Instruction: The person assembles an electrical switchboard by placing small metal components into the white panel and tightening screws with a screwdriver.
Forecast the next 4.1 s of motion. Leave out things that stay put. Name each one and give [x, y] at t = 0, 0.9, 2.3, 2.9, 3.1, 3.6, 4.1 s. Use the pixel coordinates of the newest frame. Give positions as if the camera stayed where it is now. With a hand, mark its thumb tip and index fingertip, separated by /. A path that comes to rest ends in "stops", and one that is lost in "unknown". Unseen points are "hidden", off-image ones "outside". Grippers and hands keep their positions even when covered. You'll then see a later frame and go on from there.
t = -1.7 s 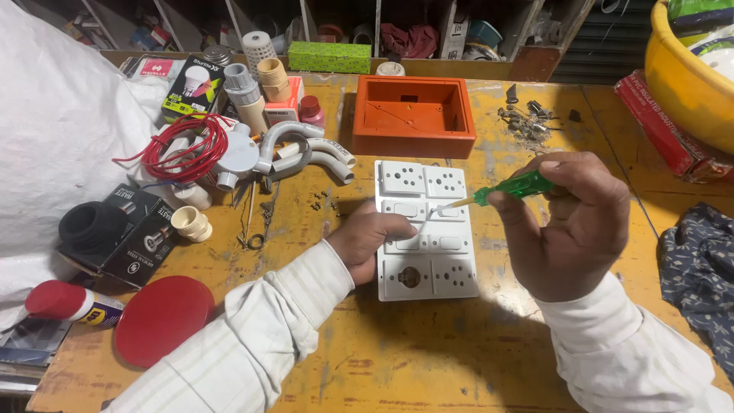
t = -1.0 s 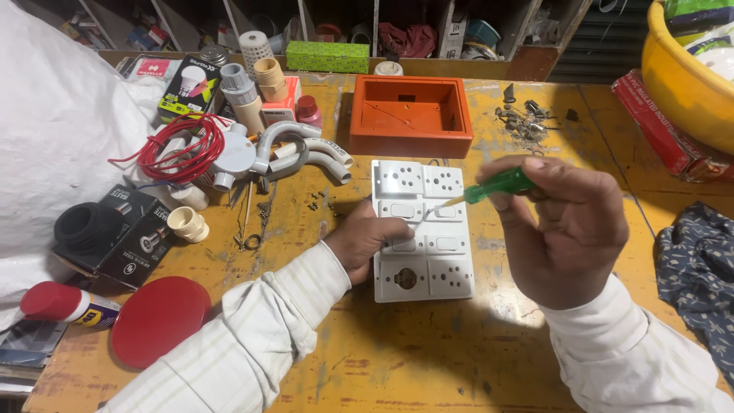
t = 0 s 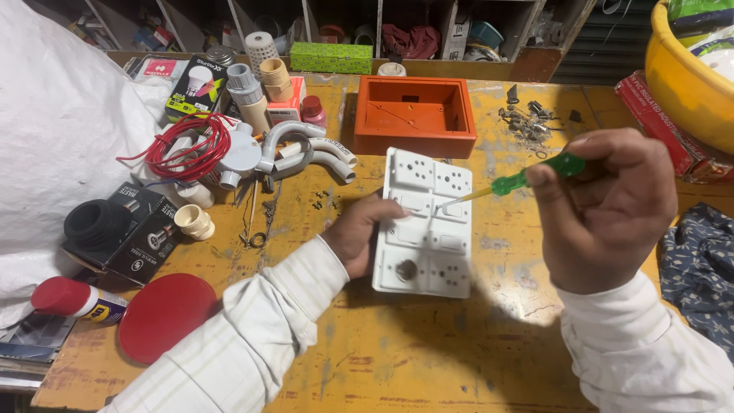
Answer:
white switchboard panel: [423, 225] [388, 230] stops
green-handled screwdriver: [509, 184] [498, 201] [494, 202] stops
small metal screw: [435, 210] [418, 217] [421, 220] [417, 221] stops
left hand: [407, 205]/[424, 206] [380, 201]/[391, 193] [385, 198]/[399, 202] [382, 194]/[396, 203] stops
right hand: [538, 164]/[577, 146] [518, 192]/[525, 186] [508, 203]/[516, 174] [511, 200]/[515, 177] [512, 206]/[519, 179] [513, 202]/[520, 182] [515, 187]/[522, 173]

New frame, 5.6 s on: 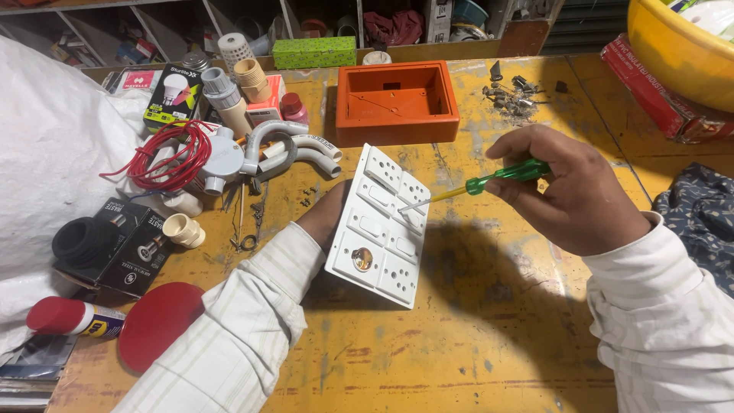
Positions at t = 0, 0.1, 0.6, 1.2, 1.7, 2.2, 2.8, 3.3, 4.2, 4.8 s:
green-handled screwdriver: [476, 186] [475, 187] [478, 188] [476, 185] [474, 184] [476, 186] [474, 183] [476, 183] [510, 153] [481, 192]
right hand: [490, 186]/[495, 159] [488, 190]/[494, 161] [498, 180]/[501, 156] [500, 171]/[505, 146] [492, 183]/[502, 158] [497, 174]/[502, 154] [497, 170]/[501, 149] [493, 173]/[498, 155] [538, 128]/[543, 131] [492, 195]/[498, 187]

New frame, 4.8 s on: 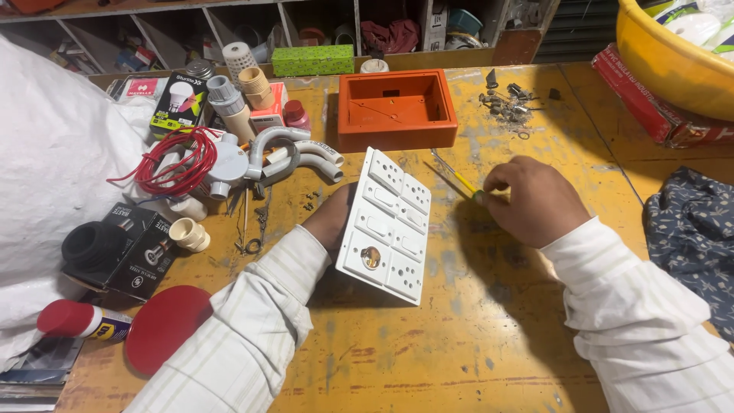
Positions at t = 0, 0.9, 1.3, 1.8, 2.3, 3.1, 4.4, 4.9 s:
white switchboard panel: [387, 226] [407, 237] [415, 243] stops
green-handled screwdriver: [477, 195] [442, 173] stops
left hand: [377, 195]/[389, 197] [359, 207]/[358, 200] [380, 186]/[373, 176] [405, 206]/[398, 189] stops
right hand: [487, 199]/[493, 191] [417, 215]/[425, 211] [433, 207]/[435, 202] [434, 210]/[442, 195] [434, 213]/[441, 197] [434, 214]/[442, 199] [434, 216]/[439, 196] [442, 210]/[445, 196]

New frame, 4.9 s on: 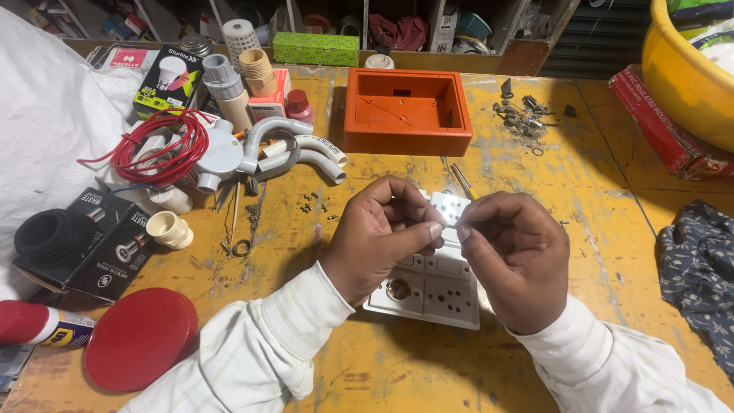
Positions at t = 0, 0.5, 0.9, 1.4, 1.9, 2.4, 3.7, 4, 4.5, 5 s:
left hand: [432, 229]/[419, 206] [430, 225]/[425, 209] [433, 227]/[425, 204] [433, 228]/[424, 207] [435, 228]/[423, 210] [434, 233]/[427, 212] [440, 240]/[444, 228] [438, 239]/[441, 224] [438, 237]/[435, 217] [444, 244]/[438, 220]

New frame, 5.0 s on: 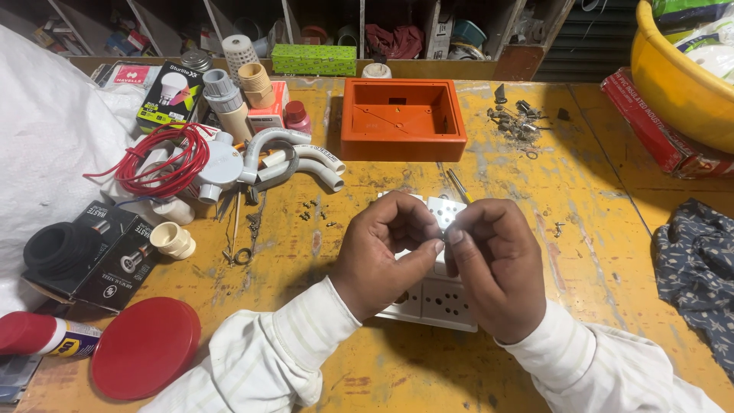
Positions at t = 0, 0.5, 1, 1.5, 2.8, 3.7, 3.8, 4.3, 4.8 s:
green-handled screwdriver: [464, 195] [464, 195] [464, 195] [464, 195] [464, 195] [464, 195] [464, 195] [464, 195] [512, 200]
left hand: [437, 248]/[430, 225] [431, 241]/[421, 218] [431, 242]/[421, 220] [430, 242]/[422, 222] [429, 240]/[421, 221] [326, 169]/[320, 155] [304, 176]/[302, 163] [361, 215]/[345, 210] [404, 238]/[393, 220]
right hand: [456, 237]/[460, 224] [447, 234]/[442, 242] [447, 240]/[443, 242] [448, 240]/[444, 247] [453, 238]/[443, 243] [452, 237]/[457, 223] [465, 224]/[470, 212] [496, 230]/[507, 216] [515, 206]/[527, 191]

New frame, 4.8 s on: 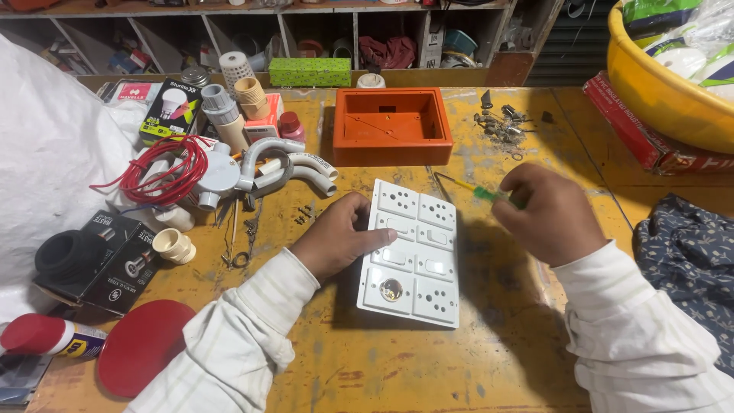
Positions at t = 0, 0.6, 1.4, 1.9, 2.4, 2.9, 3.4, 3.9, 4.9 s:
white switchboard panel: [412, 251] [392, 236] [397, 245] [401, 248] [401, 250] [402, 253] [398, 246] [399, 242] [396, 238]
green-handled screwdriver: [484, 194] [501, 190] [505, 195] [504, 198] [499, 202] [498, 202] [505, 189] [496, 198] [499, 196]
left hand: [394, 235]/[384, 219] [368, 209]/[356, 189] [370, 213]/[386, 210] [370, 212]/[387, 209] [370, 209]/[395, 210] [370, 211]/[388, 213] [366, 207]/[388, 209] [361, 197]/[391, 197] [360, 197]/[390, 194]
right hand: [497, 203]/[508, 189] [532, 166]/[535, 157] [531, 176]/[539, 165] [524, 180]/[538, 169] [515, 184]/[517, 179] [503, 204]/[508, 185] [520, 189]/[552, 160] [517, 199]/[544, 178] [502, 196]/[525, 170]

